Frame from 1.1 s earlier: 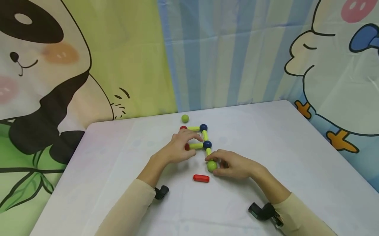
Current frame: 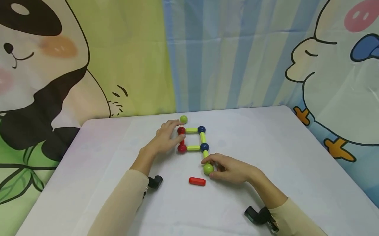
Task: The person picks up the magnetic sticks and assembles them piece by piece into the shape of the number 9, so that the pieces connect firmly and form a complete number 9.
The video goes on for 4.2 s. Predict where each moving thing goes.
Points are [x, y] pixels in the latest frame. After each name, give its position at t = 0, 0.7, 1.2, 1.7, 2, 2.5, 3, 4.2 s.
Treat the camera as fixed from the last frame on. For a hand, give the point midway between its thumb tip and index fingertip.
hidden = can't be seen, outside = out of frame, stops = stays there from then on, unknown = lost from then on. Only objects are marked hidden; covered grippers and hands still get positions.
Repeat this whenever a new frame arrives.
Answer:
green magnetic ball: [184, 119] [184, 119] [185, 119] [180, 115] [180, 117] [179, 136] [173, 156] [166, 159]
left hand: [182, 130] [187, 119] [186, 120] [179, 114] [181, 115] [180, 136] [174, 155] [173, 157]

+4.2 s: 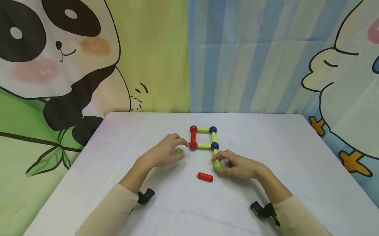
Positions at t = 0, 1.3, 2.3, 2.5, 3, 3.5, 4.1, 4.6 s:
red magnetic stick: [205, 177] [206, 177] [205, 169] stops
left hand: [185, 152] [205, 181] [203, 170] [204, 170] [199, 165] [187, 156] [186, 162] unknown

